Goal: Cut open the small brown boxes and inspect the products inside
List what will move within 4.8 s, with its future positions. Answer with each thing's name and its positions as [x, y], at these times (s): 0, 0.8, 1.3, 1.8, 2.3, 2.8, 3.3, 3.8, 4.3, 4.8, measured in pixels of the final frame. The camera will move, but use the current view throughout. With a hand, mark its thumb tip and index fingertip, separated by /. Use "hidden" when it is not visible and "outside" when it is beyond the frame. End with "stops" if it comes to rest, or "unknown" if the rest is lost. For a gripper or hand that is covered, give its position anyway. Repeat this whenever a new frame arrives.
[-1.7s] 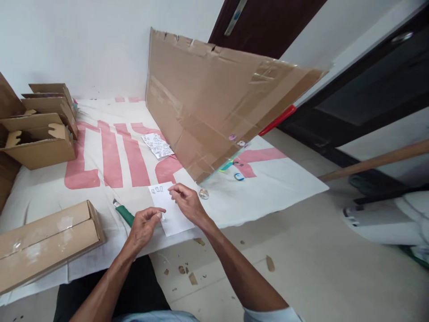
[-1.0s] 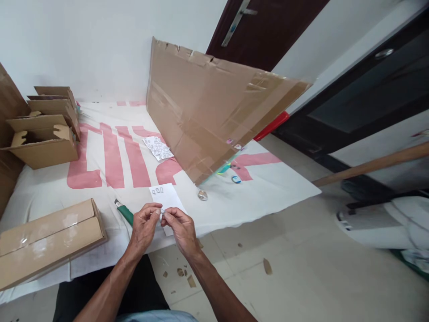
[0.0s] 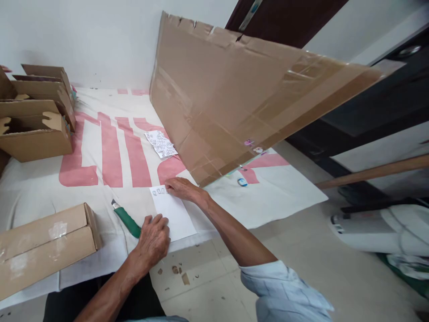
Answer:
small brown cardboard box: [46, 249] [46, 249] [52, 254] [81, 240] [77, 244] [70, 253] [65, 262] [55, 260] [51, 262] [56, 262]
left hand: [167, 237]/[167, 239] [169, 245]/[173, 241] outside outside/[10, 258] outside [49, 313]/[18, 267] [57, 312]/[21, 272] outside outside outside
right hand: [171, 189]/[169, 194] [173, 187]/[170, 191] [79, 272]/[65, 229] [110, 248]/[94, 214] [106, 260]/[100, 217] [60, 268]/[41, 250] [29, 266]/[38, 268] [59, 260]/[51, 230] [75, 266]/[72, 233] [78, 260]/[77, 227]

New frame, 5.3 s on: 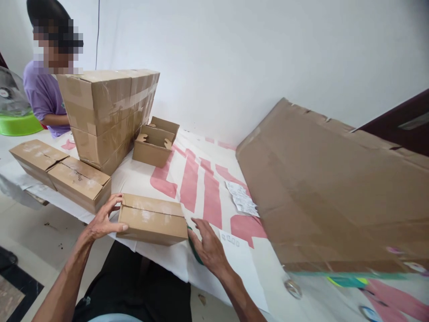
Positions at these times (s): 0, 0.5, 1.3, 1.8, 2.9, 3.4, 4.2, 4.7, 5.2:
small brown cardboard box: [152, 219] [153, 219] [146, 222] [155, 214] [154, 222] [159, 222] [162, 231] [162, 221] [162, 221]
green utility knife: [195, 248] [199, 213] [143, 210] [209, 231] hidden [202, 243] stops
yellow snack box: hidden hidden hidden [156, 213] [156, 213] [156, 213] [175, 204] [176, 185] [168, 162]
left hand: [128, 227]/[128, 204] [129, 228]/[129, 204] [130, 229]/[129, 204] [132, 229]/[132, 190] [137, 238]/[132, 189] [136, 238]/[132, 190] [139, 237]/[133, 190] [156, 187]/[152, 167] [158, 170]/[150, 161]
right hand: [189, 231]/[188, 221] [204, 222]/[198, 222] [153, 211]/[156, 212] [210, 232]/[206, 226] [174, 234]/[169, 233] [185, 214]/[188, 216] [187, 199]/[182, 190] [200, 174]/[192, 166] [183, 166]/[177, 159]

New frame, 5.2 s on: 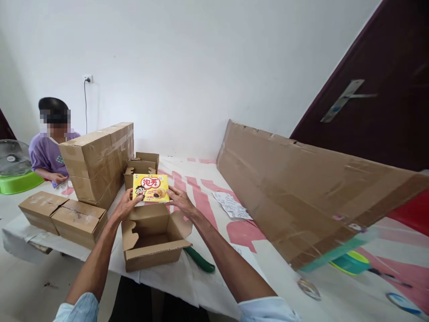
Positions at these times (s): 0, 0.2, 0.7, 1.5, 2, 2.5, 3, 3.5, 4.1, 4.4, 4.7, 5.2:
small brown cardboard box: [154, 240] [154, 240] [154, 240] [154, 240] [154, 240] [157, 239] [163, 247] [163, 247] [163, 247] [163, 249] [165, 249] [143, 197]
yellow snack box: [151, 189] [153, 192] [152, 189] [152, 175] [160, 181] [174, 199] [148, 192] [145, 188] [145, 186] [145, 186] [145, 186] hidden
left hand: [145, 197]/[140, 191] [146, 201]/[141, 197] [146, 198]/[141, 193] [143, 186]/[138, 173] [147, 194]/[143, 178] [138, 222]/[137, 208] [133, 206]/[134, 209] [147, 197]/[146, 198] [137, 199]/[138, 200] [127, 226]/[130, 223] [130, 263]/[125, 234] [138, 232]/[136, 224]
right hand: [164, 190]/[160, 186] [165, 194]/[161, 192] [165, 192]/[161, 189] [170, 178]/[165, 167] [169, 188]/[169, 179] [179, 208]/[183, 203] [154, 198]/[157, 193] [153, 195]/[155, 190] [186, 213]/[182, 215] [184, 230]/[190, 239] [187, 233]/[191, 241] [160, 193]/[161, 200]

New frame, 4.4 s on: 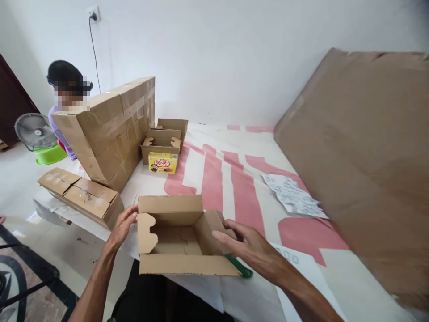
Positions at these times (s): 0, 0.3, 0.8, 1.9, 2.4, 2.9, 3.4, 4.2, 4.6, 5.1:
small brown cardboard box: [180, 238] [181, 237] [158, 176] [154, 157] [154, 163] stops
small brown cardboard box: [94, 202] [94, 202] [94, 202] [94, 202] [96, 205] [103, 210] [166, 230] [184, 233] [188, 232] [187, 228]
left hand: [137, 211]/[141, 206] [141, 249]/[135, 218] [151, 215]/[149, 206] [164, 172]/[160, 168] [95, 223]/[113, 187] [106, 222]/[122, 193] [164, 249]/[163, 196] [157, 256]/[147, 207] [168, 262]/[152, 212] [157, 243]/[147, 210]
right hand: [211, 229]/[218, 238] [214, 231]/[219, 239] [180, 172]/[181, 181] [223, 250]/[222, 246] [223, 253]/[222, 249] [225, 256]/[225, 251] [227, 254]/[228, 249] [226, 258]/[231, 255] [231, 255]/[233, 252] [229, 224]/[222, 220]

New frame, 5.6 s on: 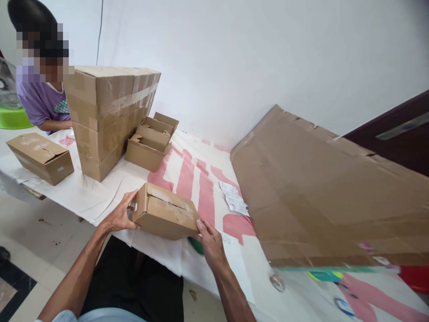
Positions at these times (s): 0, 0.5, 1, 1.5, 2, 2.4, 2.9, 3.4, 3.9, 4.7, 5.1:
small brown cardboard box: [166, 213] [159, 213] [162, 209] [161, 204] [161, 205] [163, 205] [167, 205] [167, 205] [168, 208] [149, 199] [147, 199]
small white sticker: [135, 207] [135, 207] [135, 207] [157, 210] [156, 211] [159, 213] [160, 215] [161, 216] [162, 217] [259, 239] [246, 235]
left hand: [140, 228]/[140, 188] [135, 230]/[134, 189] [149, 230]/[149, 185] [161, 231]/[157, 188] [161, 231]/[157, 190] [161, 230]/[158, 191] [161, 228]/[160, 192] [163, 228]/[160, 193] [160, 232]/[160, 193] [140, 210]/[135, 177] [140, 209]/[135, 176]
right hand: [197, 219]/[190, 216] [190, 216]/[184, 214] [182, 205]/[175, 197] [164, 206]/[162, 215] [163, 207]/[162, 216] [165, 206]/[161, 215] [168, 207]/[164, 215] [169, 208]/[165, 217] [173, 209]/[172, 217] [255, 237]/[255, 243] [242, 236]/[242, 238]

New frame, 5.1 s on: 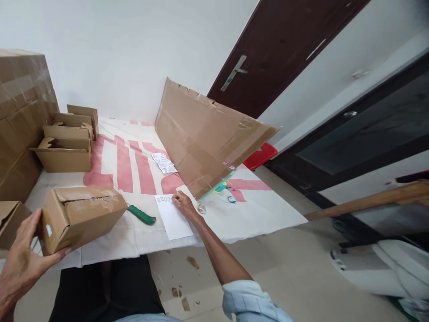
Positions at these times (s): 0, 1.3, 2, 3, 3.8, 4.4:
small brown cardboard box: [82, 217] [85, 225] [71, 231] [75, 229] [75, 235] [83, 237]
left hand: [65, 239]/[44, 205] [74, 258]/[46, 216] [88, 252]/[59, 216] [85, 253]/[65, 214] [59, 270]/[32, 227] [59, 275]/[35, 244]
right hand: [174, 199]/[174, 201] [171, 198]/[170, 199] [65, 237]/[62, 245] [70, 237]/[66, 247] [106, 213]/[106, 202] [111, 227]/[113, 212]

